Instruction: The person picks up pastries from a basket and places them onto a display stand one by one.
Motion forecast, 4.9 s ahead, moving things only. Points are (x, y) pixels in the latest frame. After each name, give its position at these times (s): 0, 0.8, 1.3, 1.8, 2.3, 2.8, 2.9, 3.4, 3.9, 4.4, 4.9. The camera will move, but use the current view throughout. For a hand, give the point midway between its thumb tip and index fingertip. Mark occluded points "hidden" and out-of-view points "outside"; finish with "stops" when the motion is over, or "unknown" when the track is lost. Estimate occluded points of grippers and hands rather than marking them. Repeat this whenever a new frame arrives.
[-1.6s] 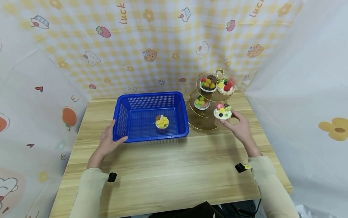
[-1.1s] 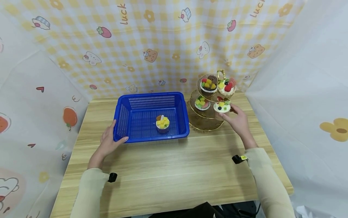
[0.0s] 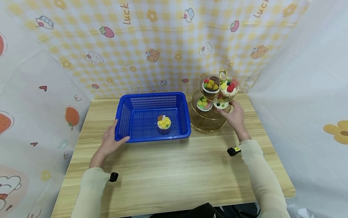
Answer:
right hand: (221, 105) (219, 121) (171, 114) (152, 98) (153, 115) (152, 123) (151, 122) (153, 120) (157, 125) (159, 124) (157, 120)

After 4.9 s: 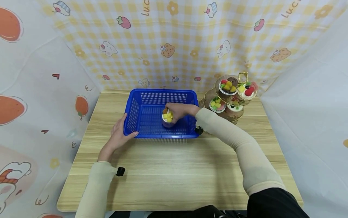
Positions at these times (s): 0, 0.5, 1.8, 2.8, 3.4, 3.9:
cupcake with yellow mango cubes: (168, 118) (167, 111) (180, 101) (213, 131) (211, 129) (210, 127)
right hand: (166, 117) (164, 111) (179, 99) (213, 131) (211, 129) (212, 126)

